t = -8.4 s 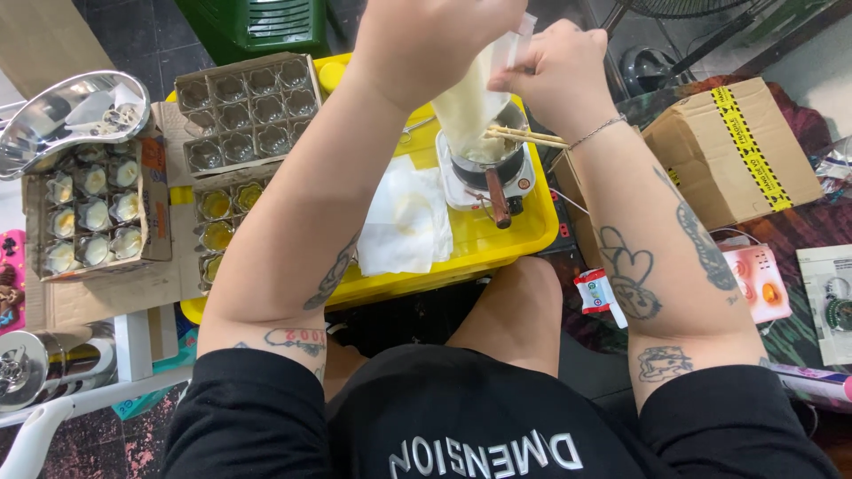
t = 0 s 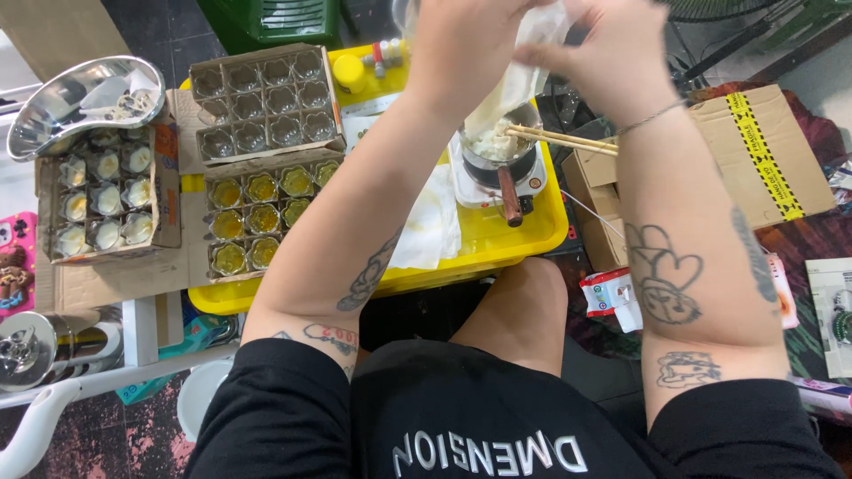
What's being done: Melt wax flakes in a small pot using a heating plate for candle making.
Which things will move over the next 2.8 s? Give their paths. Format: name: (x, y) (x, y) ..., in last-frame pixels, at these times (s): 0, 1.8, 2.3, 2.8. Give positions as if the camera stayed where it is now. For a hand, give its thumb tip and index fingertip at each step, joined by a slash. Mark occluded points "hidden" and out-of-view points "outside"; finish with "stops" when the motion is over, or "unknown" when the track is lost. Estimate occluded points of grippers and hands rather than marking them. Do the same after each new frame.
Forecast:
right hand: (523, 68)/(541, 38) (523, 89)/(536, 73) (517, 101)/(540, 82) (541, 9)/outside

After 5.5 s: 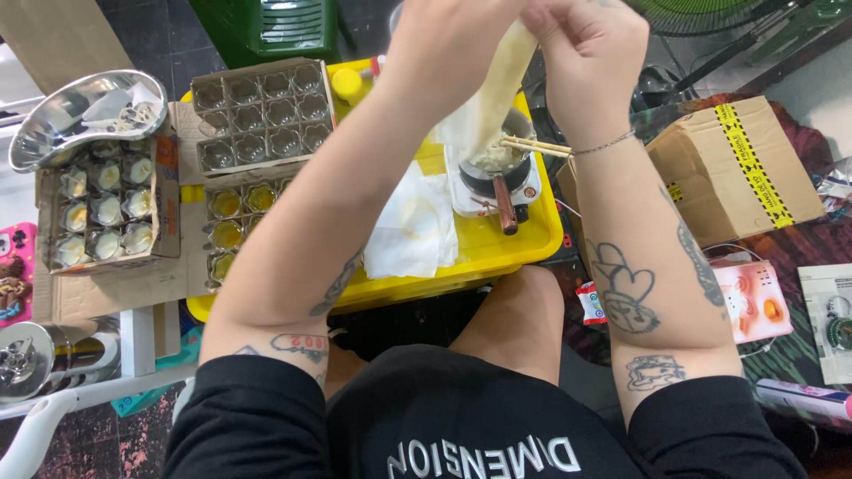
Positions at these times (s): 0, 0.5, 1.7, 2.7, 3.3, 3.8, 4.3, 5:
clear plastic bag of wax flakes: (494, 90) (493, 102) (501, 102) (490, 103) (538, 120) (558, 92) (556, 119) (572, 83)
right hand: (530, 14)/(532, 9) (532, 20)/(538, 19) (518, 49)/(527, 39) (515, 50)/(522, 41) (560, 79)/(566, 81) (569, 66)/(571, 57) (566, 81)/(560, 74) (575, 59)/(574, 50)

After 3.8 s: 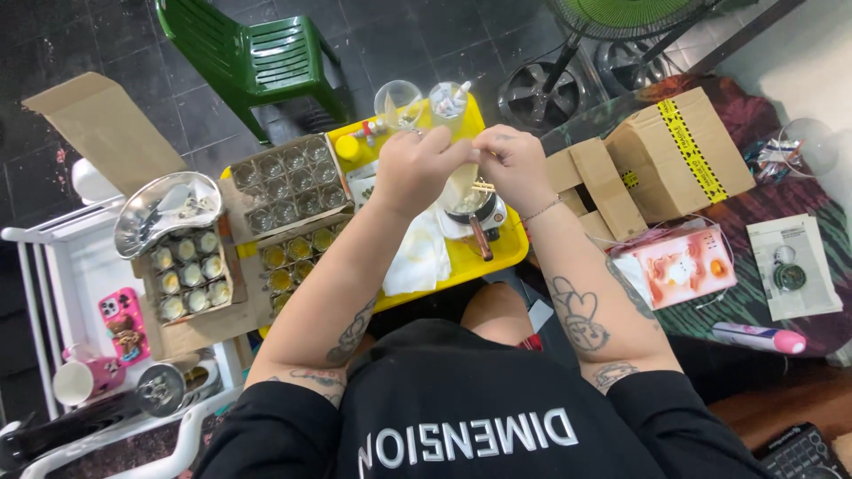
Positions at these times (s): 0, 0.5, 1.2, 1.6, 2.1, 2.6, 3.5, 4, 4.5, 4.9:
clear plastic bag of wax flakes: (459, 184) (469, 189) (476, 162) (461, 142) (440, 163) (447, 164) (445, 198) stops
left hand: (463, 154)/(459, 156) (471, 161)/(451, 163) (470, 133)/(468, 133) (468, 130)/(444, 138) (456, 170)/(456, 199) (454, 166)/(455, 195) (463, 230)/(456, 257) (457, 238)/(457, 260) (465, 225)/(461, 225) (469, 237)/(469, 233)
right hand: (469, 154)/(470, 147) (474, 156)/(469, 153) (477, 140)/(476, 132) (482, 146)/(474, 138) (478, 164)/(460, 145) (513, 164)/(505, 186) (463, 200)/(449, 207) (465, 205)/(448, 212) (465, 204)/(452, 199) (466, 211)/(459, 198)

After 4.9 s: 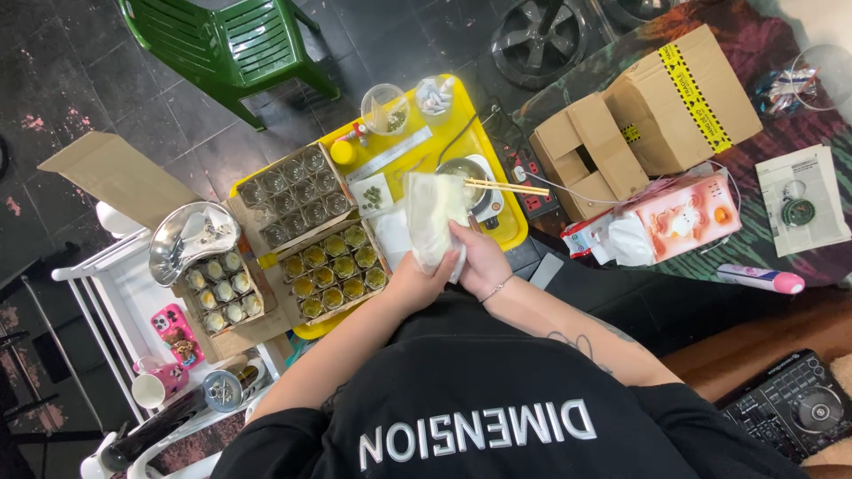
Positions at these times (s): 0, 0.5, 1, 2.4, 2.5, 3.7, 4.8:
right hand: (453, 223)/(446, 206) (453, 216)/(440, 210) (455, 205)/(440, 204) (467, 187)/(453, 187) (471, 184)/(455, 185) (438, 243)/(429, 219) (437, 216)/(427, 214)

